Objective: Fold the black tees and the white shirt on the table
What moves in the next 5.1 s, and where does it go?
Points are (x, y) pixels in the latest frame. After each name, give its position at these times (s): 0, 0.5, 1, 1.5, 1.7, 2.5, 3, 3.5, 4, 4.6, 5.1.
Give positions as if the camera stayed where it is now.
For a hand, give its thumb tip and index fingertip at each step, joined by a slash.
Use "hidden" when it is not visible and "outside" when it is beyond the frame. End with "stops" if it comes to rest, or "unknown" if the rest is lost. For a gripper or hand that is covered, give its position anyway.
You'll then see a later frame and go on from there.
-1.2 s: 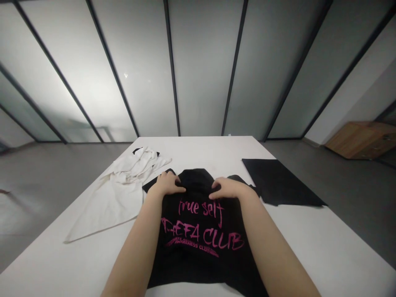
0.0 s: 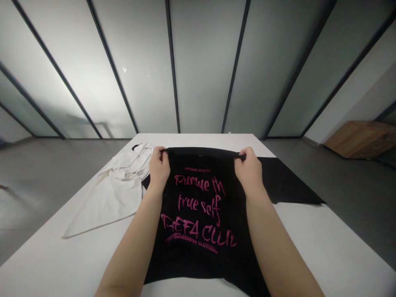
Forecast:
black T-shirt with pink lettering: (199, 219) (198, 220) (198, 218) (203, 212) (202, 212) (202, 219) (201, 205) (201, 193) stops
left hand: (165, 153)/(166, 150) (172, 167)/(174, 167) (170, 158)/(170, 150) (197, 187)/(191, 176) (195, 186)/(191, 175) (182, 206)/(182, 194) (192, 184)/(186, 174) (186, 172)/(183, 167) (182, 189)/(182, 185) (151, 212)/(146, 204) (145, 224)/(150, 209)
right hand: (239, 158)/(237, 156) (229, 168)/(226, 162) (224, 164)/(223, 151) (198, 189)/(202, 178) (199, 187)/(202, 176) (227, 204)/(233, 192) (218, 182)/(225, 173) (219, 173)/(223, 166) (223, 189)/(224, 184) (257, 214)/(260, 199) (264, 225)/(253, 212)

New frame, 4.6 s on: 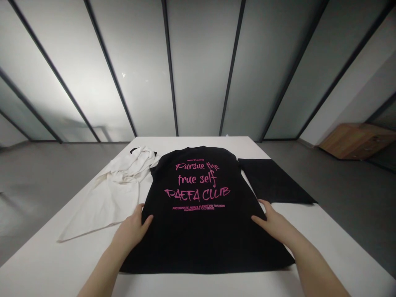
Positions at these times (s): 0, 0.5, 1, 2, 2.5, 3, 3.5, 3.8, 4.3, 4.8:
black T-shirt with pink lettering: (198, 196) (199, 196) (201, 209) (200, 213) stops
left hand: (150, 214)/(145, 207) (144, 226)/(149, 211) (143, 233)/(143, 227) (181, 191)/(176, 183) (163, 185)/(157, 178) (181, 197)/(179, 189) (189, 194)/(186, 185) (183, 171)/(180, 167) (171, 176)/(171, 170) (170, 191)/(166, 184)
right hand: (254, 214)/(257, 199) (260, 225)/(249, 213) (270, 231)/(266, 226) (212, 195)/(213, 184) (226, 188)/(228, 180) (216, 199)/(216, 189) (210, 197)/(210, 187) (207, 176)/(208, 170) (218, 175)/(219, 168) (230, 186)/(227, 183)

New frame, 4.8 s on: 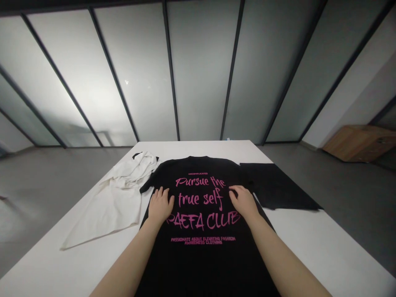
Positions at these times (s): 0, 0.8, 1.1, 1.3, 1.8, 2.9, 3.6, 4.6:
black T-shirt with pink lettering: (202, 220) (202, 223) (203, 245) (204, 248) (204, 245) (205, 248) (204, 241) (205, 241)
left hand: (171, 196)/(167, 189) (156, 209)/(155, 199) (146, 232)/(147, 218) (155, 224)/(154, 210) (187, 178)/(184, 172) (166, 175)/(163, 173) (177, 176)/(178, 175) (190, 184)/(183, 176)
right hand: (231, 191)/(228, 188) (257, 215)/(254, 208) (270, 244)/(264, 231) (257, 225)/(258, 216) (213, 179)/(216, 173) (236, 174)/(235, 172) (208, 177)/(209, 174) (214, 175)/(212, 173)

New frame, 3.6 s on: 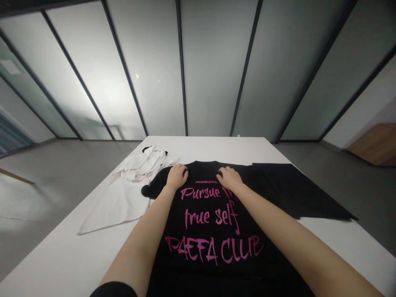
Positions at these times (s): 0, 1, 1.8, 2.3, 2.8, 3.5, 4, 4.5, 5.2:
left hand: (186, 171)/(187, 170) (199, 180)/(192, 172) (208, 189)/(209, 184) (211, 200)/(215, 199) (212, 200)/(215, 199) (212, 200)/(215, 200) (212, 200)/(215, 197) (213, 203)/(216, 198) (212, 204)/(216, 200)
right hand: (218, 174)/(220, 172) (225, 173)/(223, 171) (269, 183)/(262, 178) (239, 177)/(234, 178) (256, 185)/(266, 187) (269, 179)/(277, 173) (244, 173)/(242, 170) (233, 186)/(236, 178) (239, 170)/(243, 165)

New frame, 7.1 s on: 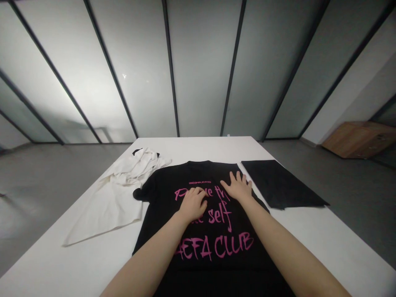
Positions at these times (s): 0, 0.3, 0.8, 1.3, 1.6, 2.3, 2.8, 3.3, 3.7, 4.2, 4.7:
left hand: (205, 202)/(208, 198) (205, 202)/(208, 198) (205, 201)/(208, 196) (204, 202)/(207, 196) (205, 202)/(207, 195) (205, 201)/(207, 195) (205, 201)/(207, 195) (205, 200)/(207, 195) (205, 200)/(207, 195) (205, 201)/(207, 195) (205, 200)/(203, 189)

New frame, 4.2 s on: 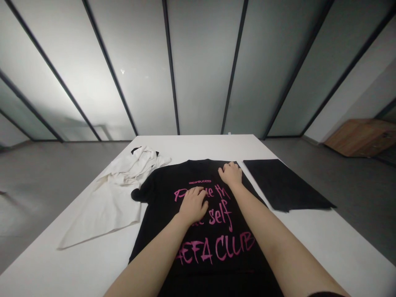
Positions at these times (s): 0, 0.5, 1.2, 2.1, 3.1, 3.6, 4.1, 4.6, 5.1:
black T-shirt with pink lettering: (207, 240) (207, 242) (206, 241) (204, 218) stops
left hand: (206, 202)/(208, 196) (206, 201)/(203, 190) (177, 187)/(171, 178) (178, 170)/(173, 164) (199, 213)/(197, 200) (191, 222)/(192, 211) (196, 239)/(196, 218) (193, 245)/(196, 238) (195, 291)/(192, 266)
right hand: (220, 168)/(224, 170) (214, 178)/(226, 170) (229, 182)/(234, 174) (215, 170)/(220, 163) (217, 190)/(218, 179) (220, 206)/(219, 193) (205, 261)/(194, 220) (211, 217)/(206, 210) (203, 256)/(196, 244)

